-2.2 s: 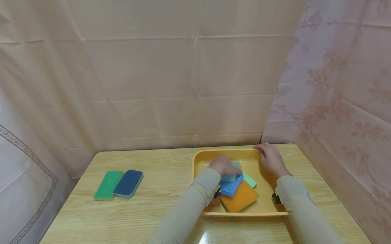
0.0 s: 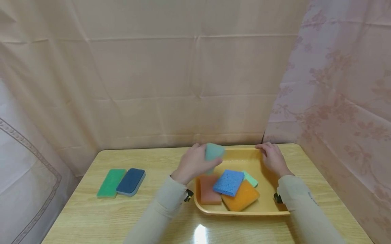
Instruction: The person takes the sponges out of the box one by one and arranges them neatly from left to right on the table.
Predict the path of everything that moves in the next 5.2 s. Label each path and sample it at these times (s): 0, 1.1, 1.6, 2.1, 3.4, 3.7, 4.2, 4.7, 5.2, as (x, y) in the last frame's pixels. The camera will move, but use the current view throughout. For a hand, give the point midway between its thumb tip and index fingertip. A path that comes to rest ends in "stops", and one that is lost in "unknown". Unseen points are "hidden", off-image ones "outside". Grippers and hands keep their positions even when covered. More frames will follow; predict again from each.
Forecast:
pale teal sponge: (213, 157) (161, 177) (154, 182) (156, 184) (156, 182) stops
left hand: (216, 154) (163, 171) (154, 176) (157, 178) (157, 176) (156, 175) (157, 173) (162, 169) (183, 162)

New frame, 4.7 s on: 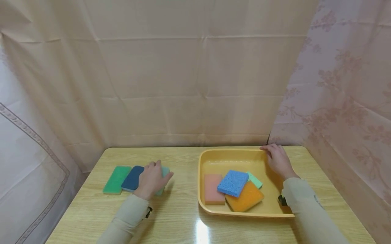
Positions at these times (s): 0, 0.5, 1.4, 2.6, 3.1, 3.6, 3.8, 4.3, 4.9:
left hand: (166, 167) (188, 162) (229, 169) (241, 180) (241, 181) (240, 181) (240, 182) (240, 184) (241, 186)

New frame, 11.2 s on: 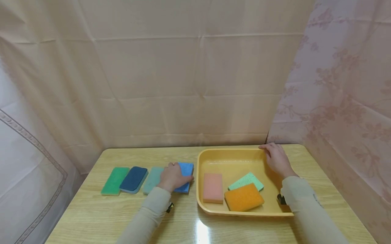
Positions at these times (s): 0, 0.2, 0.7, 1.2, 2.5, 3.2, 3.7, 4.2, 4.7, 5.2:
left hand: (186, 173) (186, 173) (186, 174) (186, 174) (196, 161) (219, 175) (221, 176) (219, 176) (220, 181) (223, 180)

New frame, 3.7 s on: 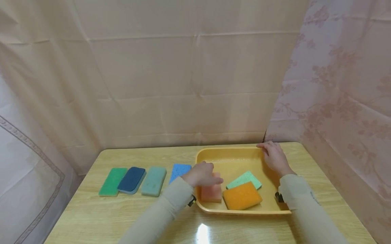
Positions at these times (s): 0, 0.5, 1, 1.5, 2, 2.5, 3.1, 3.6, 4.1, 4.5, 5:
pink sponge: (211, 188) (211, 188) (212, 189) (213, 188) (217, 186) (220, 181) (221, 180) stops
left hand: (219, 175) (217, 175) (218, 180) (221, 179) (224, 180) (226, 180) (224, 182) (223, 181) stops

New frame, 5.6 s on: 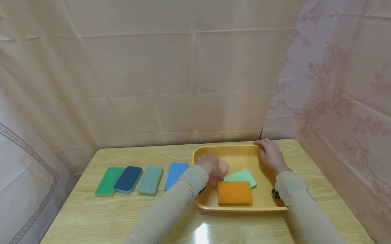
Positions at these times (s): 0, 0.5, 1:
pink sponge: (218, 171) (221, 165) (224, 160)
left hand: (218, 175) (222, 167) (224, 160)

